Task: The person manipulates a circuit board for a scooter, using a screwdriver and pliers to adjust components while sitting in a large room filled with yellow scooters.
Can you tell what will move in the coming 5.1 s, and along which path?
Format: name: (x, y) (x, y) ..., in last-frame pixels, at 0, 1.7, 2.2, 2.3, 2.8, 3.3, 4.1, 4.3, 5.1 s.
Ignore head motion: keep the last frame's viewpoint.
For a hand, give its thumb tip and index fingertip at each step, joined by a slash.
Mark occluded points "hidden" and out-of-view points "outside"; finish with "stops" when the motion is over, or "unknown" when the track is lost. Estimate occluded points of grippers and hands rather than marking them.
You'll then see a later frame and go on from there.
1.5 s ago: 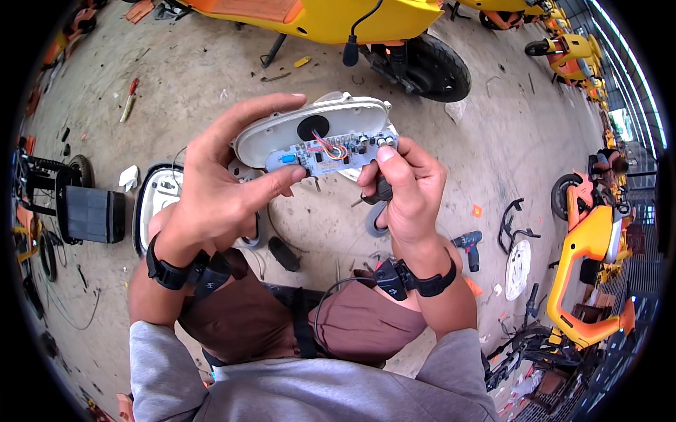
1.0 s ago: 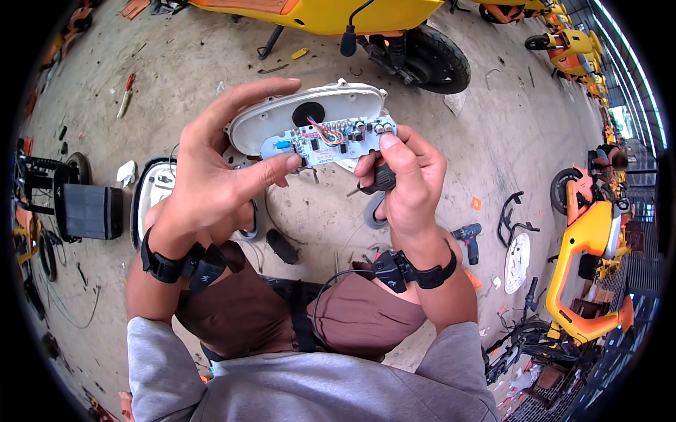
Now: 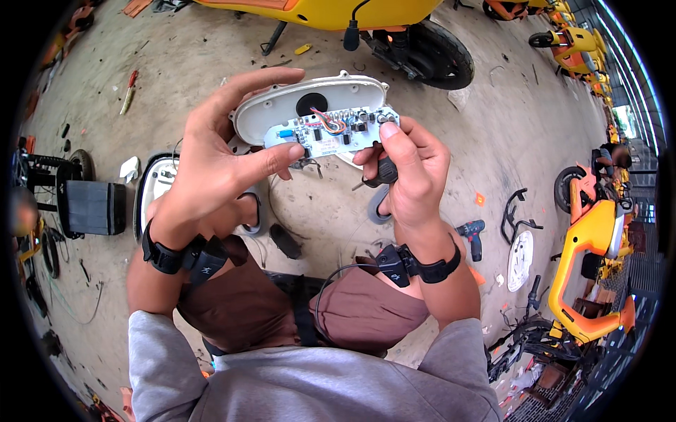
white circuit board with wires: (332, 133) (331, 127) (334, 130) (332, 131) (339, 134) (340, 136) (346, 134) (340, 136) (353, 134)
white oval plastic housing: (308, 103) (310, 97) (312, 100) (310, 100) (318, 105) (316, 107) (323, 107) (317, 110) (334, 105)
black-handled screwdriver: (381, 174) (377, 185) (379, 188) (378, 188) (381, 191) (374, 189) (374, 189) (374, 188) (382, 181)
right hand: (389, 124)/(366, 134) (401, 121)/(370, 135) (403, 122)/(370, 138) (402, 122)/(369, 138) (384, 121)/(353, 139) (404, 127)/(375, 140) (406, 127)/(379, 145) (401, 127)/(375, 144) (414, 127)/(385, 142)

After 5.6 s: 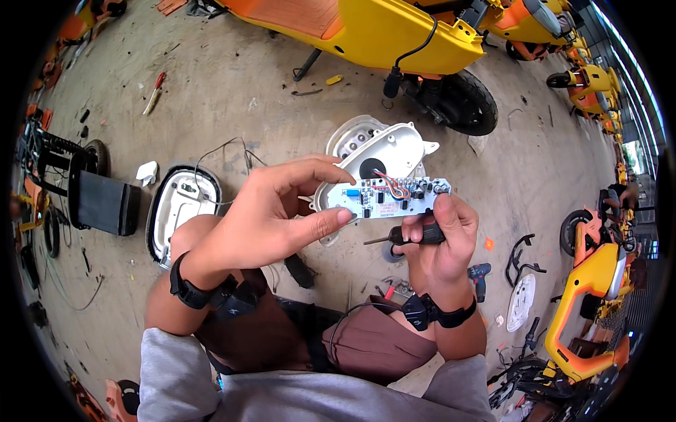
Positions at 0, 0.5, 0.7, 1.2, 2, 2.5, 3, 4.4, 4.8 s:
white circuit board with wires: (389, 197) (390, 198) (389, 200) (387, 203) (387, 206) (385, 209) (384, 210) (384, 214) (373, 220)
white oval plastic housing: (372, 169) (369, 167) (368, 169) (368, 172) (367, 176) (364, 180) (364, 180) (364, 184) (353, 194)
left hand: (347, 215)/(353, 187) (339, 207)/(343, 187) (341, 206)/(344, 189) (344, 213)/(346, 193) (338, 201)/(340, 197) (342, 208)/(346, 201) (344, 205)/(342, 198) (344, 212)/(369, 188) (361, 232)/(365, 197)
right hand: (446, 198)/(416, 206) (443, 202)/(416, 212) (440, 202)/(413, 213) (440, 203)/(417, 215) (429, 214)/(409, 216) (427, 217)/(410, 229) (425, 218)/(410, 231) (431, 213)/(411, 226) (423, 214)/(403, 223)

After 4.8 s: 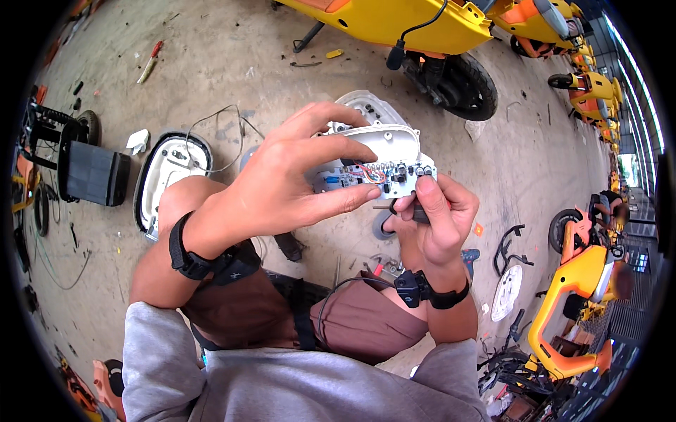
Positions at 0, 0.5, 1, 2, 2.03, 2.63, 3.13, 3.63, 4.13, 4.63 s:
white circuit board with wires: (374, 181) (386, 186) (384, 189) (389, 191) (389, 191) (385, 184) (374, 193) (378, 202) (376, 209) (370, 217)
white oval plastic housing: (356, 151) (369, 152) (365, 155) (364, 160) (363, 160) (362, 156) (354, 159) (352, 168) (351, 173) (355, 175)
black-handled screwdriver: (408, 209) (420, 216) (421, 214) (417, 218) (416, 218) (406, 217) (403, 218) (405, 223) (412, 225) (409, 228)
left hand: (362, 192)/(368, 155) (370, 198)/(368, 161) (367, 199)/(361, 163) (362, 192)/(364, 164) (361, 192)/(365, 164) (366, 184)/(366, 162) (361, 175)/(353, 169) (353, 178)/(361, 174) (345, 194)/(361, 178) (347, 192)/(365, 184)
right hand: (426, 179)/(404, 188) (431, 190)/(410, 198) (432, 190)/(410, 198) (443, 184)/(417, 191) (444, 183)/(417, 191) (442, 182)/(414, 190) (437, 175)/(409, 188) (445, 178)/(419, 197) (441, 183)/(413, 201) (430, 189)/(405, 207)

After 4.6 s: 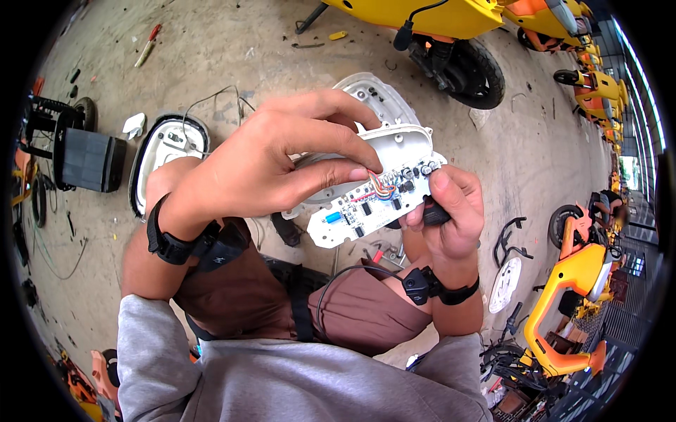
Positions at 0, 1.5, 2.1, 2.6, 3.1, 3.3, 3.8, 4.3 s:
white circuit board with wires: (376, 203) (387, 148) (385, 139) (379, 151) stops
white oval plastic housing: (361, 156) (391, 129) (393, 135) (394, 123) stops
black-handled screwdriver: (417, 216) (411, 212) (409, 207) (410, 202) stops
left hand: (352, 175)/(372, 166) (378, 189)/(399, 119) (361, 142)/(372, 131) (348, 170)/(366, 138) (354, 164)/(363, 140) (351, 165)/(364, 141) (347, 165)/(362, 139) (353, 166)/(363, 142)

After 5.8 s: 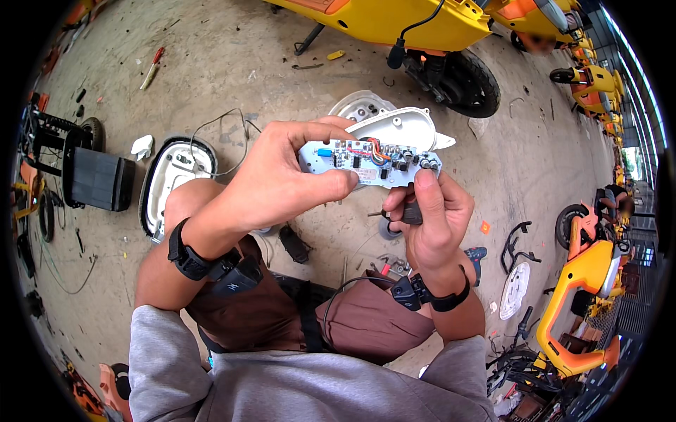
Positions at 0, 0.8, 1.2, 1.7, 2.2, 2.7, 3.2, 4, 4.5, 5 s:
left hand: (356, 179)/(361, 158) (348, 179)/(356, 155) (358, 174)/(359, 153) (355, 178)/(359, 158) (350, 179)/(356, 158) (357, 180)/(359, 161) (353, 181)/(356, 162) (353, 184)/(357, 164) (346, 193)/(359, 158) (346, 195)/(358, 160)
right hand: (426, 171)/(398, 181) (402, 178)/(392, 173) (399, 180)/(388, 175) (397, 178)/(386, 177) (395, 178)/(384, 177) (391, 181)/(382, 177) (387, 182)/(380, 177) (391, 177)/(380, 176) (397, 174)/(383, 176) (404, 175)/(388, 175)

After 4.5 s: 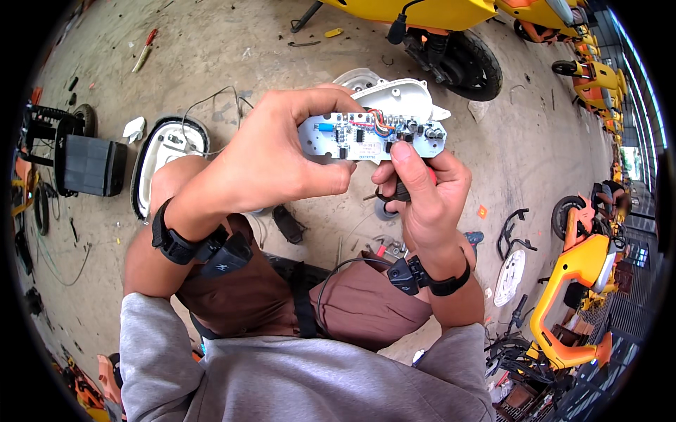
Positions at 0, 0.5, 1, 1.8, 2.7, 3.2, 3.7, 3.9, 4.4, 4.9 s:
white circuit board with wires: (372, 137) (376, 141) (388, 145) (391, 140) (392, 141) (393, 138) (394, 138) (394, 138) (389, 136) (389, 137)
left hand: (343, 166)/(358, 130) (343, 169)/(357, 132) (339, 159)/(364, 99) (334, 153)/(363, 109) (331, 152)/(363, 107) (336, 148)/(367, 100) (353, 167)/(359, 112) (351, 168)/(359, 111) (353, 168)/(372, 104) (357, 170)/(370, 105)
right hand: (399, 147)/(384, 149) (406, 148)/(389, 148) (420, 157)/(401, 158) (422, 160)/(401, 161) (421, 158)/(402, 167) (423, 156)/(404, 164) (423, 156)/(404, 164) (423, 156)/(403, 164) (419, 154)/(399, 161) (420, 154)/(400, 159)

